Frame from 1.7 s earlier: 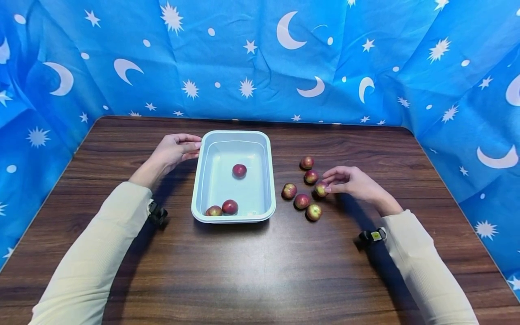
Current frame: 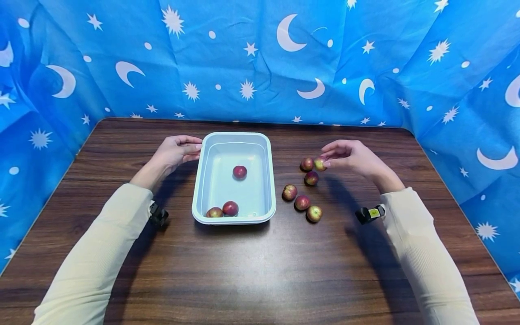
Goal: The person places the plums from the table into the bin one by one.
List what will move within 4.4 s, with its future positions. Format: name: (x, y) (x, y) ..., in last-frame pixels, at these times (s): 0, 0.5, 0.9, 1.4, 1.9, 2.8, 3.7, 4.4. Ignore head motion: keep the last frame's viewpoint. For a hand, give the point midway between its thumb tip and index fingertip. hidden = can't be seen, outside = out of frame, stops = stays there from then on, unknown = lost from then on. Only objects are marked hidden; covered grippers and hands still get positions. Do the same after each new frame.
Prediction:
yellow-red plum: (321, 164) (315, 157) (305, 151) (292, 148) (277, 150) (258, 163) (256, 174) (256, 174)
right hand: (321, 157) (315, 150) (305, 145) (292, 140) (276, 144) (257, 153) (269, 147) (284, 144)

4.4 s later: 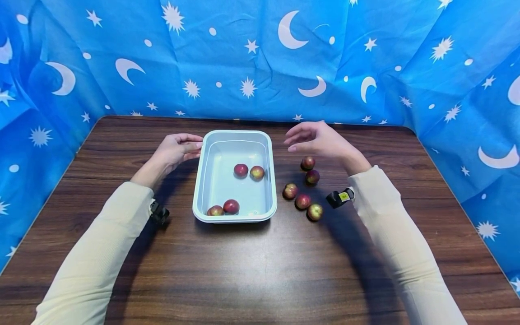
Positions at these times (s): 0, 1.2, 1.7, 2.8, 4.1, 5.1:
red plum with yellow patch: (312, 177) (312, 177) (312, 177) (312, 179) (314, 163) (301, 144)
right hand: (285, 143) (315, 159) (315, 168) (314, 173) (317, 158) (302, 137)

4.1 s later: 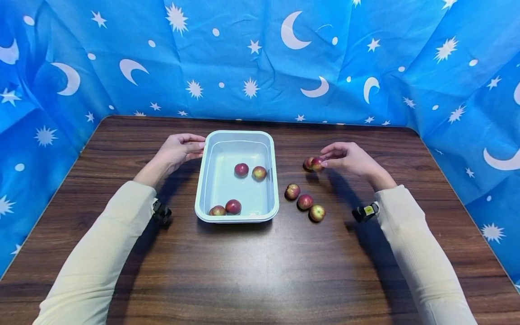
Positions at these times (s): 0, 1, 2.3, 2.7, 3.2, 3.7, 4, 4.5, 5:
red plum with yellow patch: (317, 163) (303, 144) (259, 154) (219, 197) stops
right hand: (320, 158) (304, 137) (258, 147) (255, 150) (260, 148) (275, 144) (289, 144) (307, 146) (314, 153)

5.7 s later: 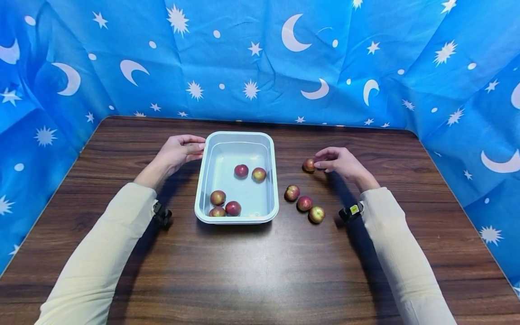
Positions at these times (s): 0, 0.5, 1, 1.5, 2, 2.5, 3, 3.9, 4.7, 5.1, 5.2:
brownish-red plum: (309, 165) (309, 164) (309, 164) (311, 164) (315, 155) (312, 145) (294, 145) (271, 154) (258, 189) stops
right hand: (313, 160) (310, 161) (309, 161) (311, 159) (315, 151) (311, 141) (292, 141) (270, 149) (258, 158) (262, 156) (265, 155)

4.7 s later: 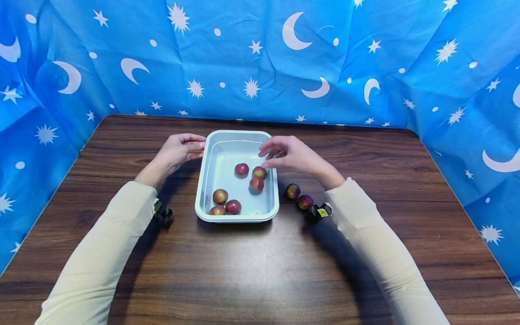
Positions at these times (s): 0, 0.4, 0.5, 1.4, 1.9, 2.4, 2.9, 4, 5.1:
right hand: (258, 157) (263, 154) (265, 154) (287, 152) (299, 156) (309, 166) (315, 177) (318, 206) (316, 209)

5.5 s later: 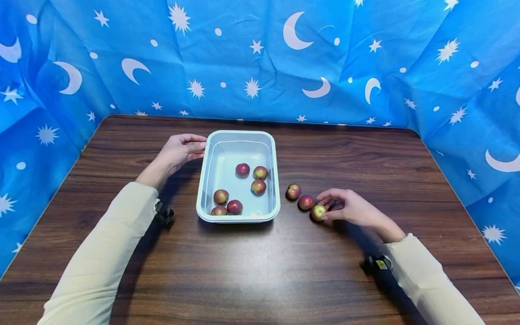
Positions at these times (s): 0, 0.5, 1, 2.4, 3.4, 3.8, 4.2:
yellow-green plum with red blush: (318, 212) (322, 199) (313, 182) (250, 211) stops
right hand: (318, 208) (321, 196) (311, 178) (262, 168) (284, 166) (294, 170) (299, 175)

